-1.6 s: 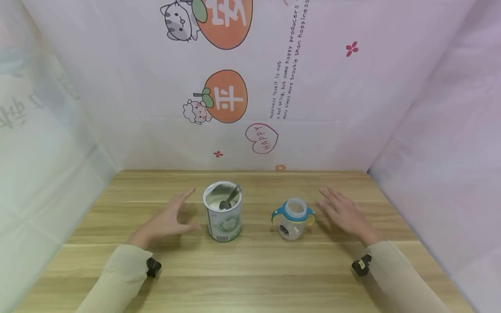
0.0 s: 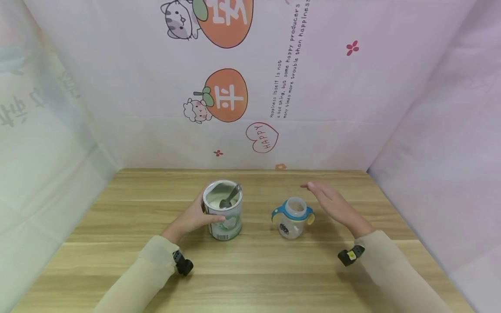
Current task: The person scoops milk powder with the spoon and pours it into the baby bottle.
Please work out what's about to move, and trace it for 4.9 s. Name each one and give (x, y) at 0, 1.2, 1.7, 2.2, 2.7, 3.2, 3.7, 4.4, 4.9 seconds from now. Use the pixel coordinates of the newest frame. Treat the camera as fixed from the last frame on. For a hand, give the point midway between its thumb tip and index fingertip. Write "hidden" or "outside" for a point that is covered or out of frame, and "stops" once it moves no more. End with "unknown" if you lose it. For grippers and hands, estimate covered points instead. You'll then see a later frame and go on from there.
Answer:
metal measuring spoon: (230, 197) (230, 197) (230, 197) (229, 198) (227, 198) (224, 196) (221, 199) stops
right hand: (311, 185) (252, 183) (243, 189) (238, 194) (237, 193) (234, 192) (227, 194) (227, 199) (229, 195)

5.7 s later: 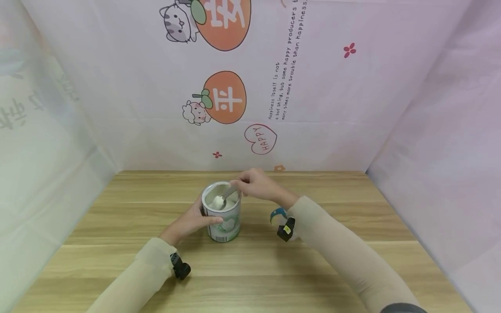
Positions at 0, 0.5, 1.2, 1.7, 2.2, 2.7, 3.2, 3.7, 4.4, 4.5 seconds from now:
metal measuring spoon: (227, 195) (229, 191) (230, 192) (230, 190) (234, 186) (241, 182) (256, 181) (277, 183) (302, 188) (304, 189)
right hand: (239, 189) (242, 186) (244, 188) (247, 184) (251, 179) (259, 175) (277, 175) (296, 177) (323, 185) (326, 185)

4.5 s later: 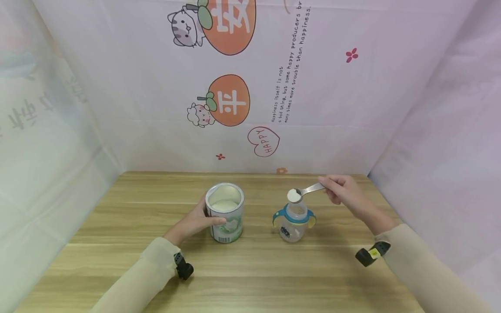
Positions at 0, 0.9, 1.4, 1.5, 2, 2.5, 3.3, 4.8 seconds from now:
metal measuring spoon: (307, 190) (310, 199) (308, 205) (307, 206) (307, 207) (307, 209) (309, 212) (311, 205)
right hand: (328, 187) (330, 196) (325, 205) (325, 206) (324, 210) (324, 213) (327, 218) (332, 209)

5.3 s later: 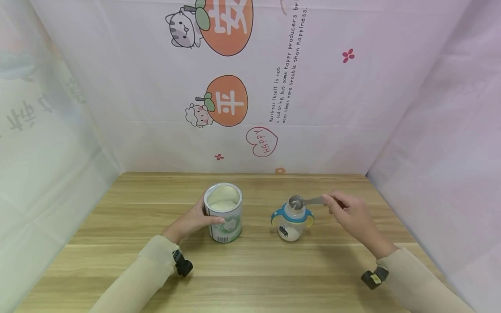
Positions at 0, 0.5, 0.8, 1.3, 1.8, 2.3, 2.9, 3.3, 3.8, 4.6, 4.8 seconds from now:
metal measuring spoon: (309, 201) (307, 197) (306, 195) (291, 190) (273, 185) (256, 183) (244, 184) (237, 188) (229, 195) (220, 200) (218, 203)
right hand: (330, 203) (329, 198) (327, 196) (312, 188) (293, 182) (276, 179) (261, 179) (251, 183) (235, 190) (225, 196) (224, 201)

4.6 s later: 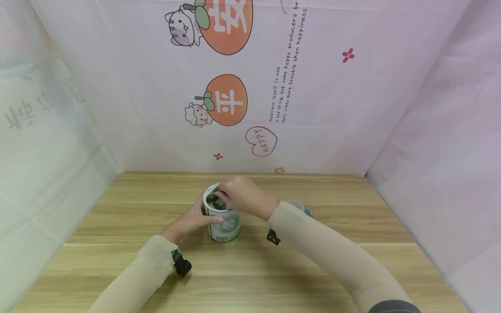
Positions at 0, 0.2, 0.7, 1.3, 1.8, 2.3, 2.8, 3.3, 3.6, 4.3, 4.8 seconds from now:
metal measuring spoon: (219, 200) (217, 202) (216, 204) (219, 199) (226, 196) (231, 192) (231, 192) (233, 189) (233, 190) (237, 187) (242, 184)
right hand: (224, 196) (223, 200) (223, 202) (229, 194) (233, 188) (243, 187) (244, 185) (247, 184) (247, 184) (252, 180) (259, 178)

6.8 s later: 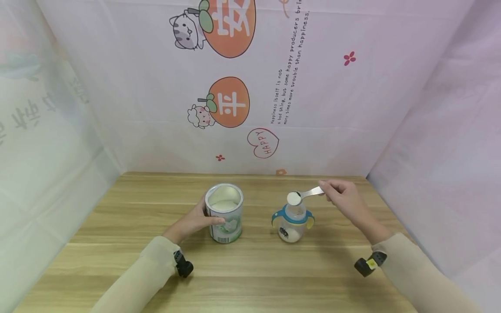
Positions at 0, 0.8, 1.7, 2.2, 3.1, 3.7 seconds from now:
metal measuring spoon: (307, 193) (311, 199) (308, 207) (307, 209) (306, 213) (307, 208)
right hand: (325, 189) (329, 197) (324, 210) (321, 215) (321, 220) (324, 214)

